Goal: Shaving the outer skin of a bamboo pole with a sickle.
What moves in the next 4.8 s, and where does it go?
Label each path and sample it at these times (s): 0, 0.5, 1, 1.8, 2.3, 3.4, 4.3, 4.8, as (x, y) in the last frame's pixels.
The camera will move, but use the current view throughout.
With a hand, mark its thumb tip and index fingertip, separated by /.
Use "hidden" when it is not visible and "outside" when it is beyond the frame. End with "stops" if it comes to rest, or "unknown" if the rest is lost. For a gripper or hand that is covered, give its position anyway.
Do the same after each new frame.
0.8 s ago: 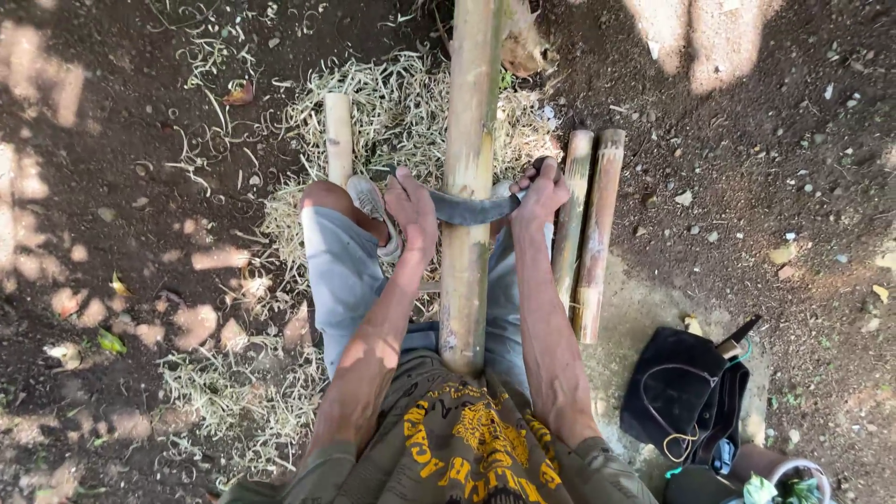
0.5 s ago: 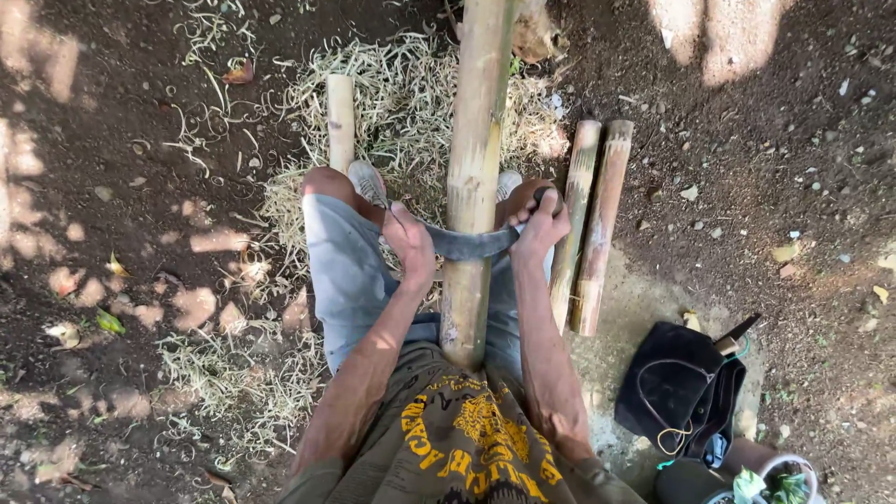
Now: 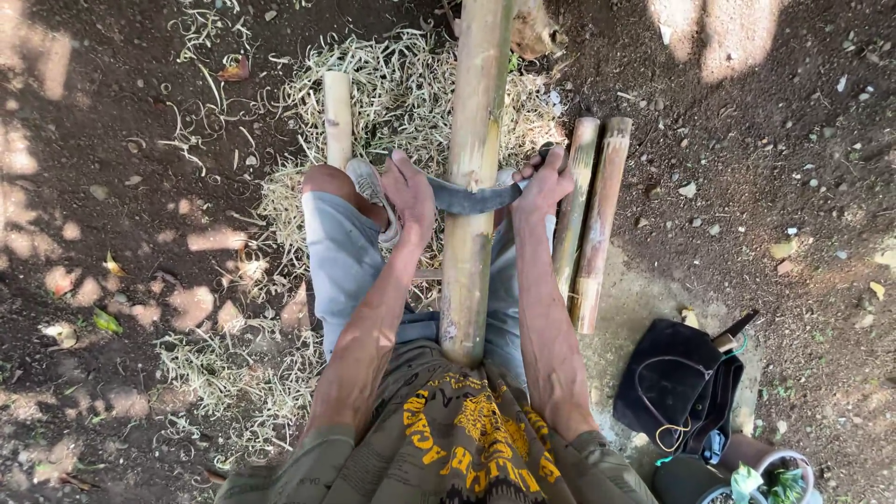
curved metal sickle: (473, 202) (471, 233) (473, 234) (473, 231) (474, 204) (472, 229) (474, 200) (475, 198)
left hand: (395, 158)/(409, 176) (396, 187)/(408, 208) (398, 191)/(410, 207) (397, 189)/(412, 204) (399, 159)/(414, 177) (397, 185)/(411, 203) (400, 153)/(412, 173) (394, 153)/(410, 172)
right hand: (558, 148)/(544, 155) (552, 174)/(538, 184) (556, 177)/(542, 184) (555, 173)/(542, 178) (560, 145)/(550, 150) (555, 169)/(545, 176) (560, 151)/(548, 157) (555, 148)/(543, 154)

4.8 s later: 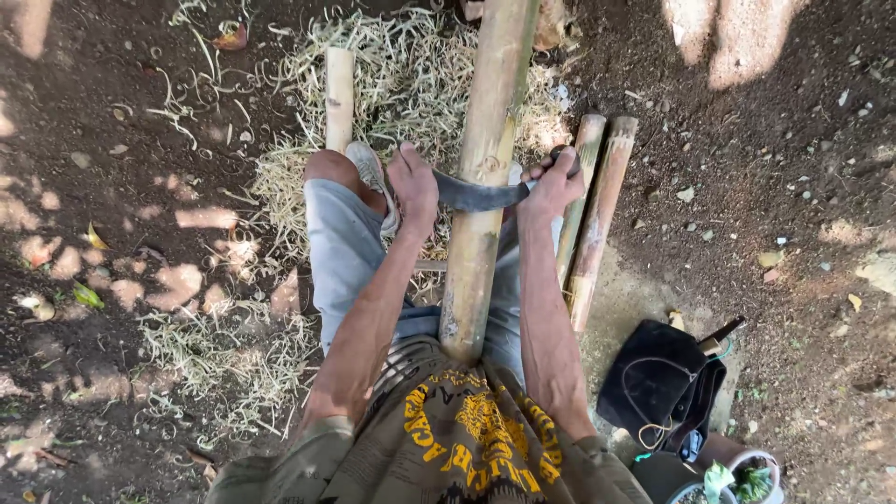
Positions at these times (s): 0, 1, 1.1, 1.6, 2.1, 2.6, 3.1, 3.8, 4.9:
curved metal sickle: (484, 197) (481, 240) (486, 224) (487, 204) (485, 227) (487, 197) (490, 187) (476, 254) (472, 252)
left hand: (405, 147)/(420, 166) (405, 186)/(418, 201) (410, 173)/(426, 190) (414, 148)/(427, 169) (412, 171)/(423, 188) (418, 143)/(432, 159) (422, 131)/(431, 148) (403, 206)/(412, 221) (482, 301)/(451, 253)
right hand: (568, 153)/(556, 157) (567, 183)/(555, 187) (573, 172)/(559, 178) (580, 154)/(566, 156) (571, 177)/(555, 184) (568, 152)/(557, 156) (573, 146)/(562, 149) (558, 200)/(545, 203) (557, 206)/(547, 207)

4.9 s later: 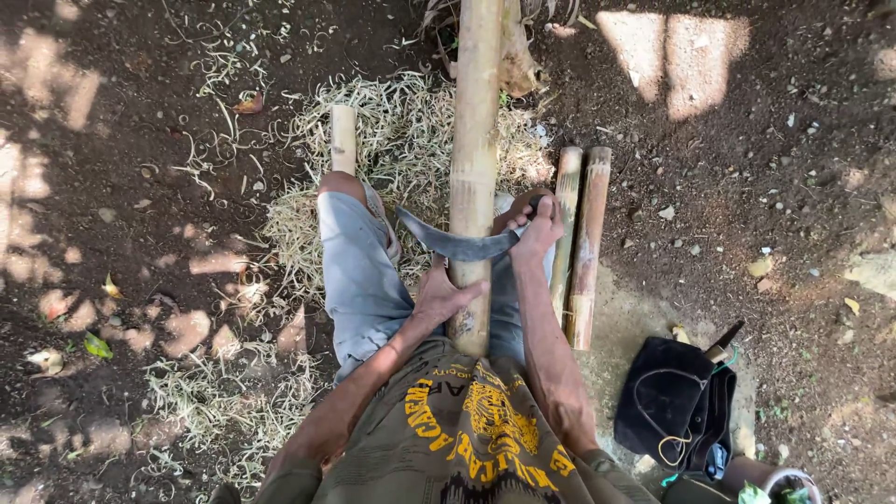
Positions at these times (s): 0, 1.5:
left hand: (485, 286)/(453, 245) (410, 188)/(421, 205)

